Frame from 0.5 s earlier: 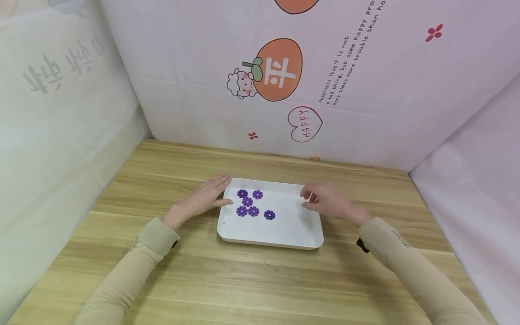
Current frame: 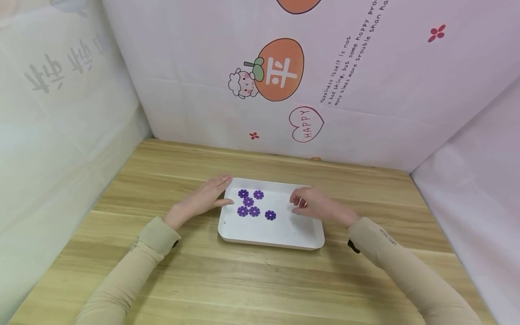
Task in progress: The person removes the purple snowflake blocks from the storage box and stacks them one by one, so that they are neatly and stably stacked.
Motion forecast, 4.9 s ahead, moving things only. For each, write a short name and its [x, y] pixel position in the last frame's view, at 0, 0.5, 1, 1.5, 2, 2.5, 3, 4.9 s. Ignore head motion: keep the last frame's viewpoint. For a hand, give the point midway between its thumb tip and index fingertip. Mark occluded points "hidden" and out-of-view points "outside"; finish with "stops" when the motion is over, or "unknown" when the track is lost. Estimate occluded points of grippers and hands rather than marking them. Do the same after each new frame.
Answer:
purple snowflake block: [271, 215] [271, 215] [271, 215] [270, 215] [270, 215] [270, 216] [277, 213] [327, 202]
right hand: [297, 207] [286, 215] [280, 216] [277, 216] [277, 216] [277, 218] [284, 216] [334, 206]

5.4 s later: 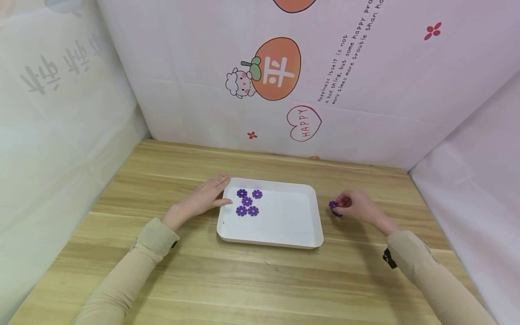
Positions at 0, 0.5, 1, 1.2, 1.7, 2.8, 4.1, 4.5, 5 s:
right hand: [341, 208] [345, 210] [345, 211] [345, 211] [346, 211] [345, 211] [315, 195] [301, 195] [285, 194]

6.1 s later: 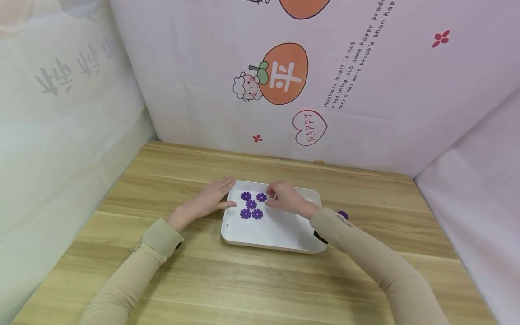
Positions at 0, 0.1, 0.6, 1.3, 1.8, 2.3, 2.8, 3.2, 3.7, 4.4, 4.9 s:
purple snowflake block: [262, 197] [262, 197] [262, 197] [265, 203] [265, 203] [265, 204] [266, 204] [269, 201] [288, 201] [306, 201] [320, 201]
right hand: [271, 199] [270, 199] [267, 200] [270, 204] [271, 205] [271, 204] [272, 205] [276, 203] [294, 203] [312, 205] [327, 204]

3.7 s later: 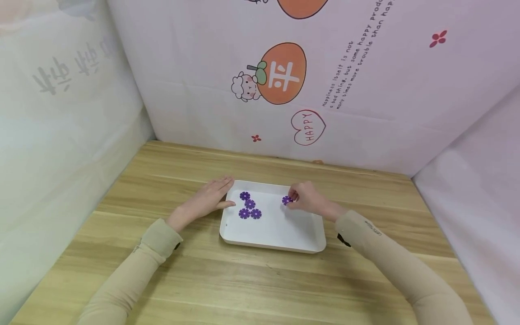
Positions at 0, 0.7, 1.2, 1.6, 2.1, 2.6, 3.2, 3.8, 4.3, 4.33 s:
purple snowflake block: [287, 200] [304, 201] [319, 201] [331, 202] [340, 209] [340, 212] stops
right hand: [293, 203] [311, 204] [326, 204] [337, 206] [347, 212] [347, 215] [347, 216] [348, 211] [332, 204] [330, 204]

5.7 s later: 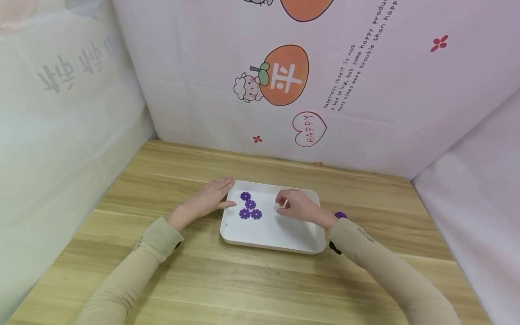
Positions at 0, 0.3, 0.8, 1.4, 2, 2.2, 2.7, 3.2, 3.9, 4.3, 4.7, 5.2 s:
purple snowflake block: [256, 214] [256, 214] [256, 214] [256, 214] [256, 213] [256, 213] [257, 214] [258, 213] [275, 212] [282, 213] [294, 208] [312, 204]
right hand: [282, 208] [275, 209] [268, 210] [262, 213] [262, 214] [262, 215] [262, 215] [264, 215] [281, 214] [289, 216] [302, 211] [320, 207]

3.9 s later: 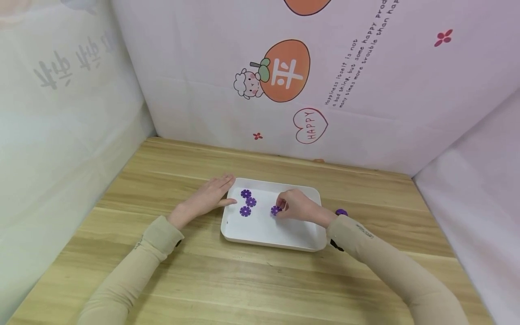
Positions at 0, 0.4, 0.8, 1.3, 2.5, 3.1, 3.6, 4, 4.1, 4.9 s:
purple snowflake block: [276, 210] [283, 211] [295, 206] [314, 202] [342, 210] stops
right hand: [282, 212] [290, 214] [303, 209] [321, 205] [348, 211] [349, 214] [349, 214] [351, 210] [350, 208] [316, 200]

